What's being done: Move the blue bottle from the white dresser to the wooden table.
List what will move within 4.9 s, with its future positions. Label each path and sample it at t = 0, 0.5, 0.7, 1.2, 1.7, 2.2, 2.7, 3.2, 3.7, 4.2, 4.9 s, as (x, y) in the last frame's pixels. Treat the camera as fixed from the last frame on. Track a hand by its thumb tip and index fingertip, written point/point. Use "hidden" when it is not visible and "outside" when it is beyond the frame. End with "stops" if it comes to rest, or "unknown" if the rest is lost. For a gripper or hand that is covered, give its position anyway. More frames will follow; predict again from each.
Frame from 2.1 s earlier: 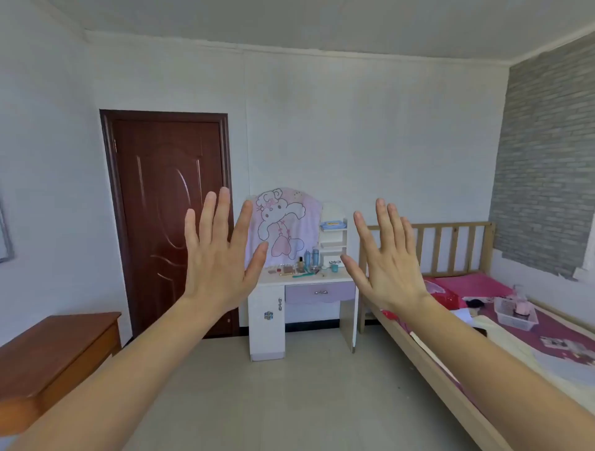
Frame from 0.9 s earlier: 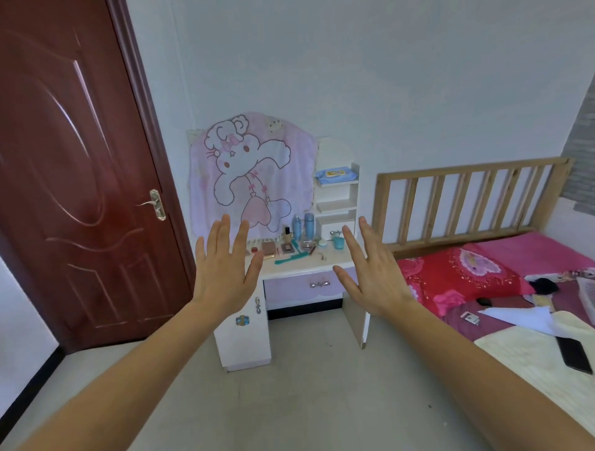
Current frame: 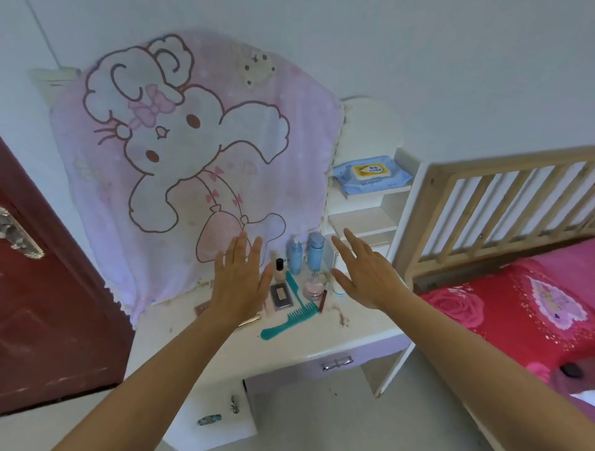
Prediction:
blue pump bottle: (295, 255) (295, 255) (295, 255) (301, 261) (235, 252) outside hidden hidden hidden hidden hidden
blue bottle with flat cap: (315, 252) (315, 252) (315, 252) (317, 253) (264, 230) outside outside hidden hidden hidden hidden
left hand: (271, 262)/(257, 237) (293, 267)/(285, 246) (302, 259)/(292, 238) (305, 260)/(301, 248) (246, 249)/(233, 237) outside unknown
right hand: (332, 270)/(336, 236) (319, 254)/(315, 232) (316, 256)/(312, 232) (318, 258)/(318, 241) (260, 237)/(263, 210) outside outside unknown

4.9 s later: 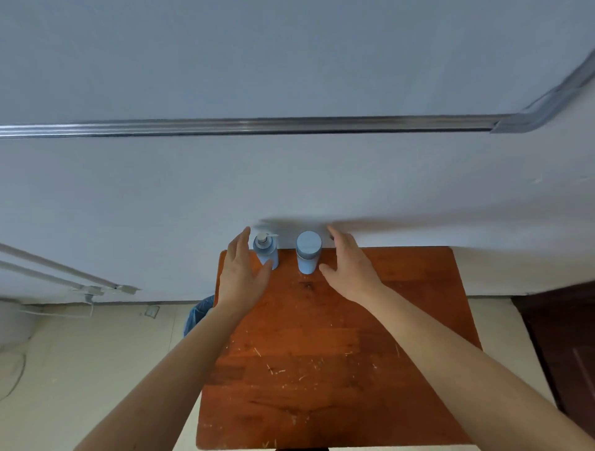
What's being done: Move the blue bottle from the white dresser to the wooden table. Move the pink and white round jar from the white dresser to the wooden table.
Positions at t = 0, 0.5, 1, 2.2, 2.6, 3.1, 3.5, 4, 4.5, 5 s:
left hand: (269, 259)/(246, 228) (570, 370)/(560, 308) unknown
right hand: (319, 263)/(330, 223) outside unknown

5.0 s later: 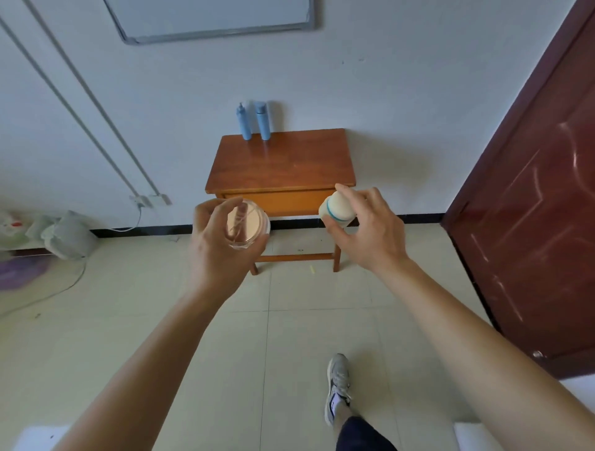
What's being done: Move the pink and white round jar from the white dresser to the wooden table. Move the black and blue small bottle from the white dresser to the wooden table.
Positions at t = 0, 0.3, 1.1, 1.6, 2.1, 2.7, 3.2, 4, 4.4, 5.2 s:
round pink powder jar: (245, 224) (262, 163) (268, 113) (286, 138) stops
small white round jar: (338, 208) (320, 153) (296, 104) (304, 133) stops
left hand: (269, 234)/(241, 200) (279, 165)/(263, 140) (272, 107)/(266, 97) (288, 134)/(285, 126) (288, 131)/(286, 123) (294, 58)/(295, 48) (411, 49)/(431, 26) outside unknown
right hand: (327, 215)/(341, 186) (313, 154)/(319, 133) (289, 101)/(297, 90) (300, 131)/(304, 124) (307, 134)/(305, 125) (334, 73)/(343, 63) (468, 104)/(503, 86) unknown

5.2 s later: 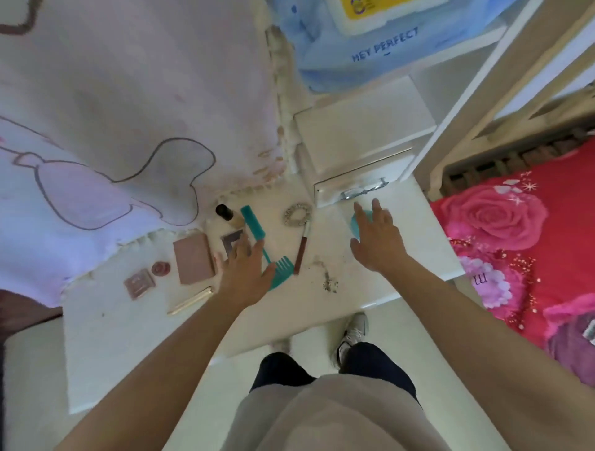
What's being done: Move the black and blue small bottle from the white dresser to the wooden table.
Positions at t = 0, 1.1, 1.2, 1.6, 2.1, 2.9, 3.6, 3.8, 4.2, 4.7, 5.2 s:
small beige bottle with black cap: (230, 216) (224, 214) (212, 219) (139, 325) outside hidden hidden hidden outside outside hidden
teal cream jar: (361, 223) (306, 244) (300, 239) (227, 267) outside outside outside outside outside outside outside
left hand: (272, 262)/(258, 238) (237, 216)/(225, 210) (224, 221)/(210, 213) (151, 342)/(121, 326) outside unknown
right hand: (354, 238)/(360, 203) (306, 256)/(305, 227) (301, 253)/(297, 225) (230, 286)/(212, 255) outside outside outside outside outside outside outside

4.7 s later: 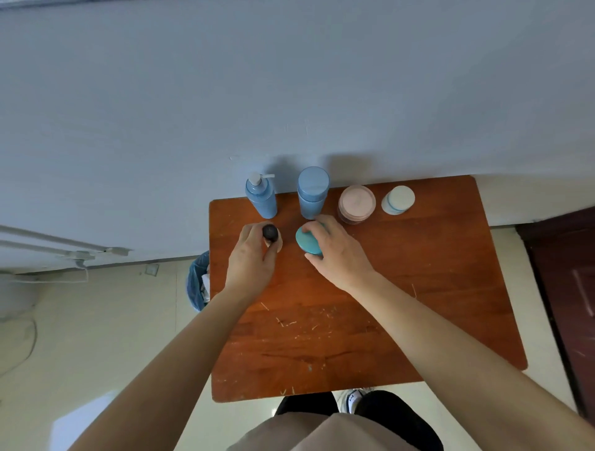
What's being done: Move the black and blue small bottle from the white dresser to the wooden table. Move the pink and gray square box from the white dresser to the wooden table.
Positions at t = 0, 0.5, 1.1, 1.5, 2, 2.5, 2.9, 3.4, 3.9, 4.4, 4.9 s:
left hand: (275, 241)/(272, 227) (301, 242)/(287, 201) unknown
right hand: (308, 258)/(306, 231) (400, 242)/(412, 209) unknown

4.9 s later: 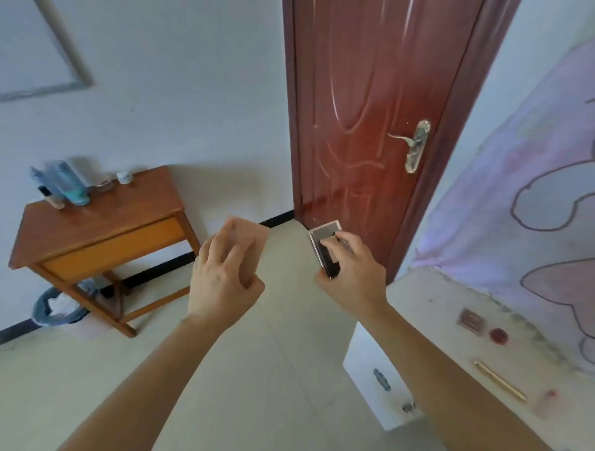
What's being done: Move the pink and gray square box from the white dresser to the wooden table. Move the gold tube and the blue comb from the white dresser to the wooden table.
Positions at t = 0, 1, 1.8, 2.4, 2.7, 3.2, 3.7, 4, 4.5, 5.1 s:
flat pink rectangular box: (245, 246) (19, 186) (41, 198) (56, 207) (45, 190) (45, 190) hidden hidden hidden hidden
dark gray rectangular case: (327, 246) (84, 180) (80, 178) (96, 192) (91, 189) (91, 189) hidden hidden hidden hidden
left hand: (254, 281)/(250, 243) (43, 208)/(24, 184) (52, 211)/(48, 199) (53, 221)/(68, 211) (56, 191)/(59, 188) (39, 93)/(31, 76) (97, 103)/(109, 85) (125, 150)/(148, 132) (215, 289)/(253, 262) (502, 370)/(544, 343)
right hand: (323, 275)/(323, 246) (87, 197)/(83, 182) (80, 191)/(82, 180) (103, 201)/(95, 197) (96, 181)/(96, 176) (88, 96)/(97, 79) (126, 122)/(135, 99) (132, 186)/(139, 163) (229, 393)/(266, 412) outside

